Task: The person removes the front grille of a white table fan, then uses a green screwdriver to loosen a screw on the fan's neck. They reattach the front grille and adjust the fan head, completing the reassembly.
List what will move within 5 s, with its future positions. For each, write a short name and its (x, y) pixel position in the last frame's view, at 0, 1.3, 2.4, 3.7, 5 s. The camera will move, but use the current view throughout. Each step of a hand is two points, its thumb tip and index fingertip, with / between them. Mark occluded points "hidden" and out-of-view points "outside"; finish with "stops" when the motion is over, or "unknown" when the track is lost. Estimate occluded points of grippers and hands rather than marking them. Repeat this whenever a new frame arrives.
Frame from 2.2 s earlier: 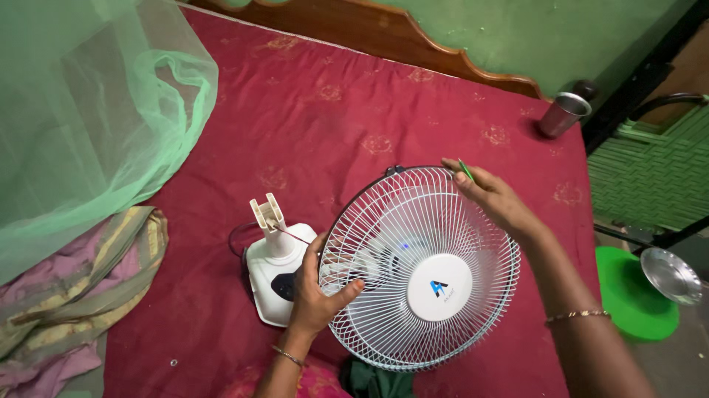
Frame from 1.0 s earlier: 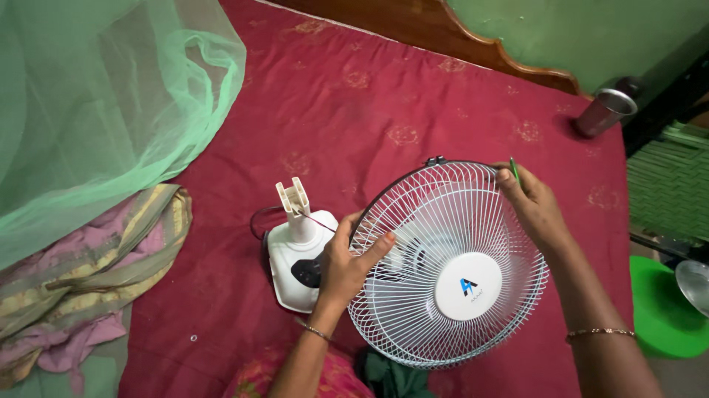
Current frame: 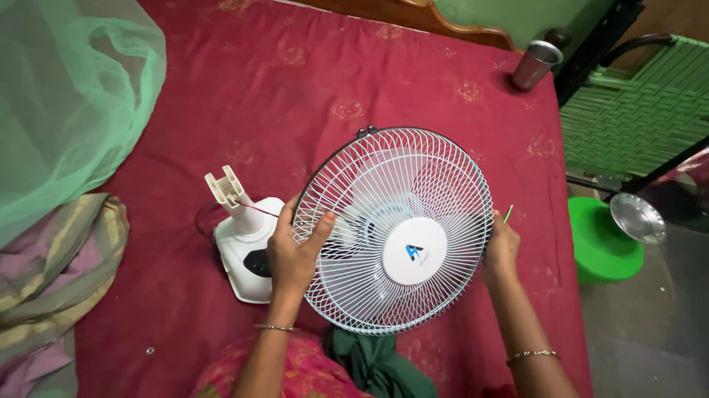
white fan head with wire grille: (393, 230) (388, 224) (392, 233) (385, 238) (369, 261)
green screwdriver: (506, 218) (472, 275) hidden (487, 266) (499, 296)
left hand: (329, 215)/(311, 197) (324, 263)/(314, 236) (282, 208)/(296, 202) (341, 207)/(317, 174) (331, 248)/(305, 185)
right hand: (497, 214)/(484, 225) (459, 265)/(459, 276) (472, 262)/(462, 277) (468, 258)/(463, 248) (519, 272)/(502, 258)

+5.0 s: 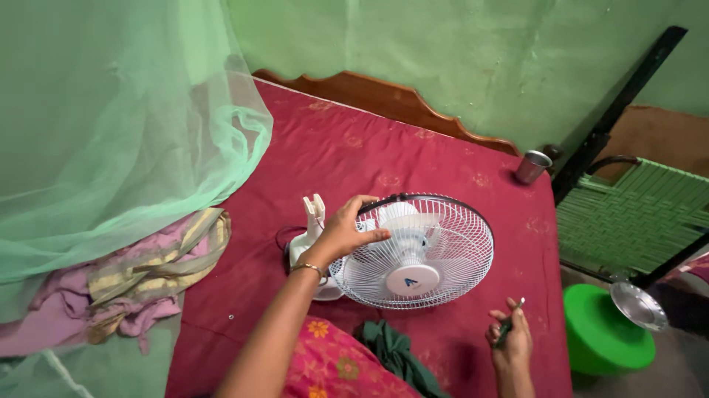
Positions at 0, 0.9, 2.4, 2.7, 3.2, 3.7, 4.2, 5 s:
white fan head with wire grille: (412, 251) (403, 246) (402, 235) stops
green screwdriver: (506, 326) (428, 197) (434, 217) (432, 216) (427, 219) (430, 223) (422, 224) (421, 216)
left hand: (391, 236)/(376, 202) (386, 241)/(377, 202) (380, 225)/(380, 216) stops
right hand: (521, 304)/(508, 295) (425, 203)/(416, 192) (432, 228)/(424, 212) (429, 228)/(418, 211) (433, 228)/(428, 214) (434, 227)/(432, 223) (430, 236)/(426, 219) (440, 229)/(418, 211)

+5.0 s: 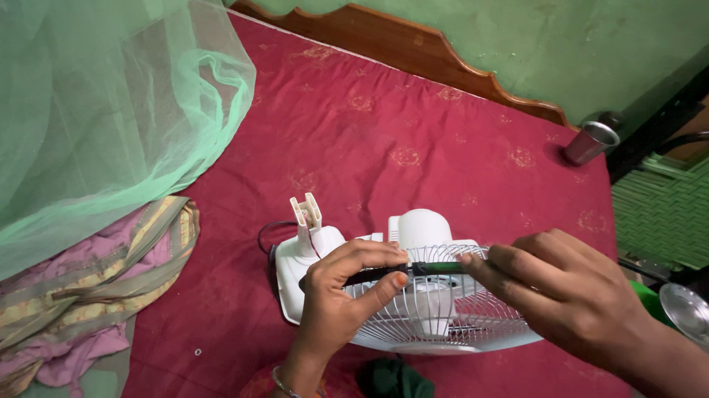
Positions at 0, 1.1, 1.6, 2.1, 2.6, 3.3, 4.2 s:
white fan head with wire grille: (430, 292) (437, 303) (439, 300) (439, 299) (441, 299) stops
green screwdriver: (471, 268) (488, 287) (488, 293) (488, 288) (491, 288) (485, 298) (486, 291)
left hand: (404, 278)/(401, 261) (413, 295)/(411, 276) (414, 290)/(412, 272) (411, 290)/(410, 269) (411, 294)/(408, 273) (415, 303)/(412, 285) (409, 295)/(406, 275)
right hand: (500, 290)/(468, 261) (487, 291)/(481, 284) (479, 304)/(477, 297) (523, 313)/(476, 277) (506, 312)/(471, 284) (490, 308)/(472, 295) (498, 309)/(481, 280)

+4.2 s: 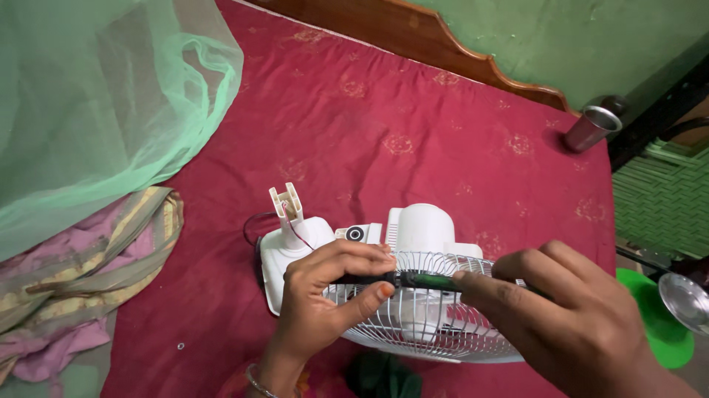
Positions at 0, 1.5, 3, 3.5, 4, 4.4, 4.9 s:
white fan head with wire grille: (428, 297) (422, 300) (415, 270) (415, 281) (420, 282) (423, 275) (427, 272)
green screwdriver: (470, 285) (468, 288) (455, 217) (466, 231) (466, 243) (475, 239) (477, 238)
left hand: (390, 289)/(387, 268) (394, 299)/(390, 281) (396, 235)/(393, 219) (392, 255)/(389, 237) (407, 254)/(404, 236) (407, 248)/(405, 231) (409, 244)/(408, 226)
right hand: (482, 304)/(464, 274) (463, 283)/(467, 293) (469, 230)/(461, 210) (463, 246)/(456, 228) (468, 254)/(475, 244) (491, 262)/(486, 237) (493, 259)/(487, 236)

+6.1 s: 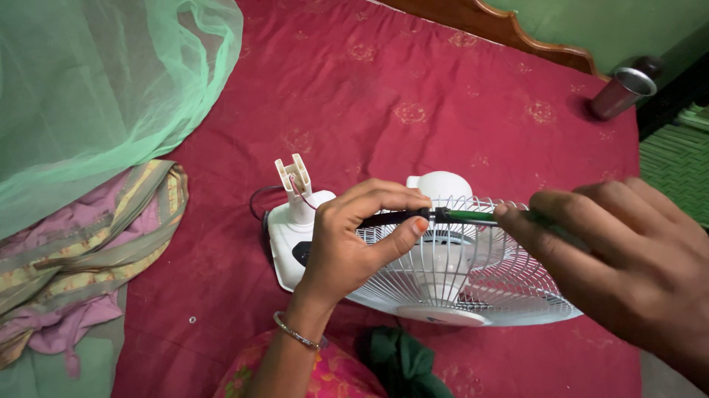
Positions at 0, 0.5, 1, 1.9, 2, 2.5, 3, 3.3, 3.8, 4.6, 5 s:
white fan head with wire grille: (445, 251) (449, 252) (448, 252) (448, 256) (446, 255) (437, 255) (438, 255) (443, 257) (448, 260) (440, 259) (432, 260)
green screwdriver: (513, 218) (515, 221) (514, 222) (510, 225) (501, 226) (499, 225) (501, 228) (498, 228) (502, 233) (494, 228) (476, 217)
left hand: (423, 224)/(423, 206) (424, 225)/(424, 207) (422, 227)/(423, 208) (423, 237)/(422, 216) (422, 236)/(421, 215) (417, 237)/(417, 216) (417, 233)/(417, 214) (419, 232)/(420, 214) (421, 235)/(422, 216) (416, 238)/(414, 218) (412, 242)/(411, 224)
right hand: (542, 248)/(507, 211) (523, 238)/(508, 212) (515, 243)/(508, 214) (527, 246)/(506, 221) (508, 242)/(507, 226) (486, 233)/(497, 228) (492, 245)/(509, 233) (512, 252)/(517, 229) (522, 270)/(505, 235) (496, 238)/(493, 221) (475, 208)/(492, 226)

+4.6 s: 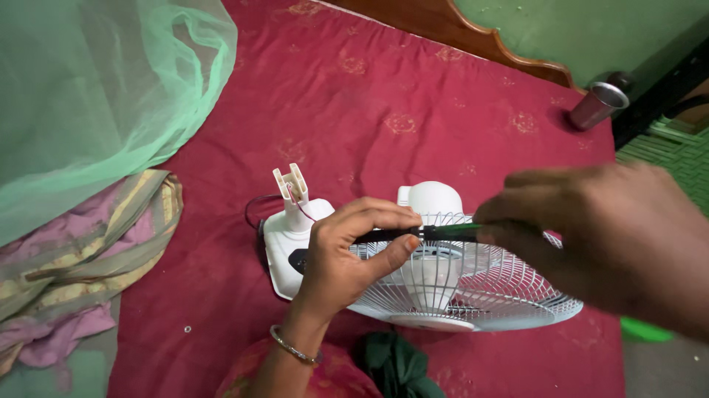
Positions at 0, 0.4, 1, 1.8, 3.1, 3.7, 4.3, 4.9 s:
white fan head with wire grille: (439, 262) (432, 263) (440, 266) (454, 269) (439, 267) (433, 266) (437, 268) (447, 271)
green screwdriver: (489, 231) (471, 221) (490, 240) (497, 248) (495, 245) (482, 236) (493, 249) (529, 221)
right hand: (491, 241)/(487, 225) (471, 213)/(486, 230) (490, 214)/(490, 233) (510, 274)/(500, 241) (492, 258)/(483, 244) (483, 224)/(487, 241) (504, 238)/(487, 234) (512, 262)/(509, 228)

